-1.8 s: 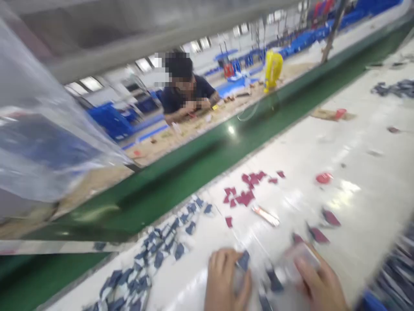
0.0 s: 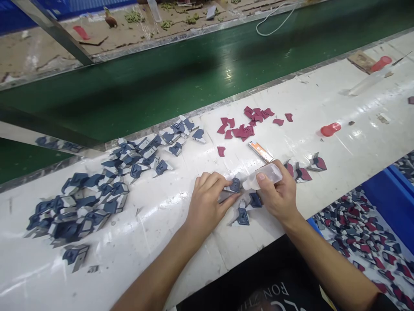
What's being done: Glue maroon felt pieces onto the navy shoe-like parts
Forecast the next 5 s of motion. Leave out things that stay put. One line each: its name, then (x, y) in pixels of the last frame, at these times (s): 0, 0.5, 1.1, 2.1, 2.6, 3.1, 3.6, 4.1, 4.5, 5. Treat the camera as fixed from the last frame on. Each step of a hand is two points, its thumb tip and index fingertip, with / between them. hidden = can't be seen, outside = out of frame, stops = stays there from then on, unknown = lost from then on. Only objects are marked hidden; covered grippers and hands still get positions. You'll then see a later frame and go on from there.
clear glue bottle: (264, 176) (268, 172) (263, 174) (264, 173) (269, 174) (266, 178) (260, 177) (274, 171) (226, 156) (203, 163)
right hand: (257, 173)/(264, 182) (262, 168)/(268, 180) (255, 171)/(262, 179) (258, 170)/(265, 179) (263, 169)/(270, 181) (260, 173)/(268, 185) (253, 174)/(260, 182) (262, 169)/(272, 166) (220, 161)/(221, 147) (236, 144)/(225, 136)

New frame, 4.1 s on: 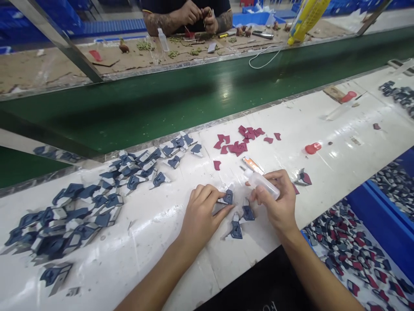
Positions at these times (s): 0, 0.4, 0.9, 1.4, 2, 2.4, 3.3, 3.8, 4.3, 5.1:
clear glue bottle: (264, 186) (223, 171) (204, 175) stops
maroon felt piece: hidden hidden hidden (236, 150) (238, 188) (232, 193) (230, 195) (228, 198) (227, 194) (227, 193)
left hand: (232, 205)/(226, 198) (230, 206)/(226, 201) (230, 207)/(226, 202) (231, 206)/(226, 202) (227, 202)/(225, 200) (231, 204)/(226, 193) (228, 202)/(223, 195) (229, 201)/(225, 198) (222, 201)/(232, 201) (226, 201)/(227, 210)
right hand: (255, 183)/(263, 181) (217, 176)/(218, 162) (232, 160)/(221, 152) (234, 158)/(233, 159) (233, 184)/(237, 189) (228, 190)/(231, 193) (222, 194)/(230, 187) (219, 194)/(230, 190) (226, 192)/(234, 190) (229, 197)/(238, 201)

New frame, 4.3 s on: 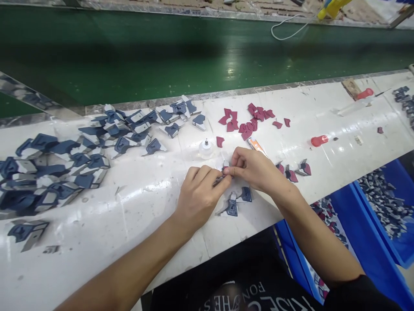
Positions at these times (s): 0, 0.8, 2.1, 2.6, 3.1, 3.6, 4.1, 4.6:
maroon felt piece: hidden hidden hidden hidden hidden hidden (268, 213) (266, 226)
left hand: (221, 179)/(231, 180) (224, 179)/(225, 188) (221, 182)/(226, 189) (223, 180)/(230, 174) (227, 178)/(229, 178) (242, 195)/(237, 178) (247, 201)/(244, 193) (248, 203)/(245, 200)
right hand: (225, 170)/(234, 169) (228, 175)/(237, 180) (216, 167)/(233, 175) (222, 149)/(229, 159) (242, 155)/(233, 161) (271, 211)/(256, 195) (271, 226)/(266, 213) (272, 230)/(264, 232)

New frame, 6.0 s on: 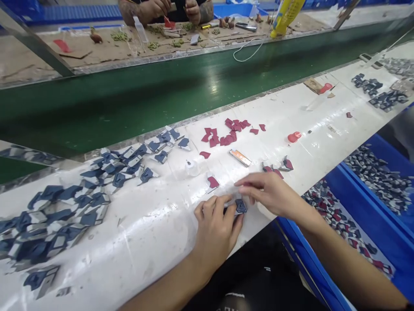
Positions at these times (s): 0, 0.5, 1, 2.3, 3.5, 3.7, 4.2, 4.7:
navy and grey shoe-like part: (240, 206) (242, 205) (239, 204) (237, 207) (246, 200) (249, 199) (249, 197) (254, 199)
maroon felt piece: hidden (252, 204) (245, 204) (241, 204) (254, 196) (257, 194) (255, 194) (261, 197)
left hand: (238, 211)/(237, 209) (240, 211)/(238, 209) (240, 211)/(238, 210) (233, 211)/(241, 217) stops
right hand: (237, 185)/(236, 186) (251, 199)/(249, 198) (241, 200)/(244, 201) (232, 198)/(244, 200) (255, 193)/(262, 207) (261, 202)/(250, 201) (270, 242)/(245, 206) (256, 245)/(245, 212)

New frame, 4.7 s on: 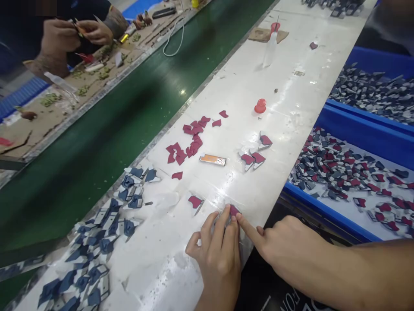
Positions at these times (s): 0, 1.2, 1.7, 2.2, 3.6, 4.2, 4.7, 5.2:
navy and grey shoe-like part: (232, 213) hidden hidden (227, 198) stops
navy and grey shoe-like part: hidden hidden hidden (213, 236) (229, 231) (228, 234) (246, 233) (247, 230)
maroon felt piece: (234, 211) hidden hidden (228, 198) stops
maroon felt piece: hidden hidden (240, 191) (247, 199) (230, 228) (229, 229) (245, 236) (245, 235)
right hand: (266, 245)/(242, 217) (220, 140)/(221, 151) (242, 189)/(240, 196) (249, 198)/(247, 203) (227, 233)/(231, 226) (226, 236)/(234, 225) (239, 238)/(260, 242) (241, 227)/(260, 250)

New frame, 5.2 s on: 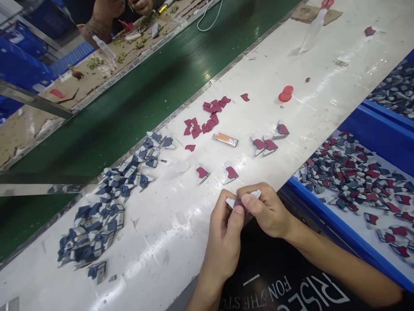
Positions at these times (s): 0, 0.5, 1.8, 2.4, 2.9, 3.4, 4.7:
clear glue bottle: (175, 166) (175, 166) (175, 166) (175, 166) hidden hidden (187, 167)
navy and grey shoe-like part: (243, 201) (244, 200) (241, 182) (249, 178) hidden hidden hidden
maroon felt piece: (239, 206) (241, 204) (242, 181) (250, 178) hidden hidden hidden
left hand: (240, 201)/(239, 217) (244, 201)/(243, 217) (227, 187)/(211, 178) (250, 180)/(248, 164) unknown
right hand: (238, 195)/(250, 219) (241, 190)/(248, 219) (250, 163)/(255, 161) (261, 153)/(251, 146) unknown

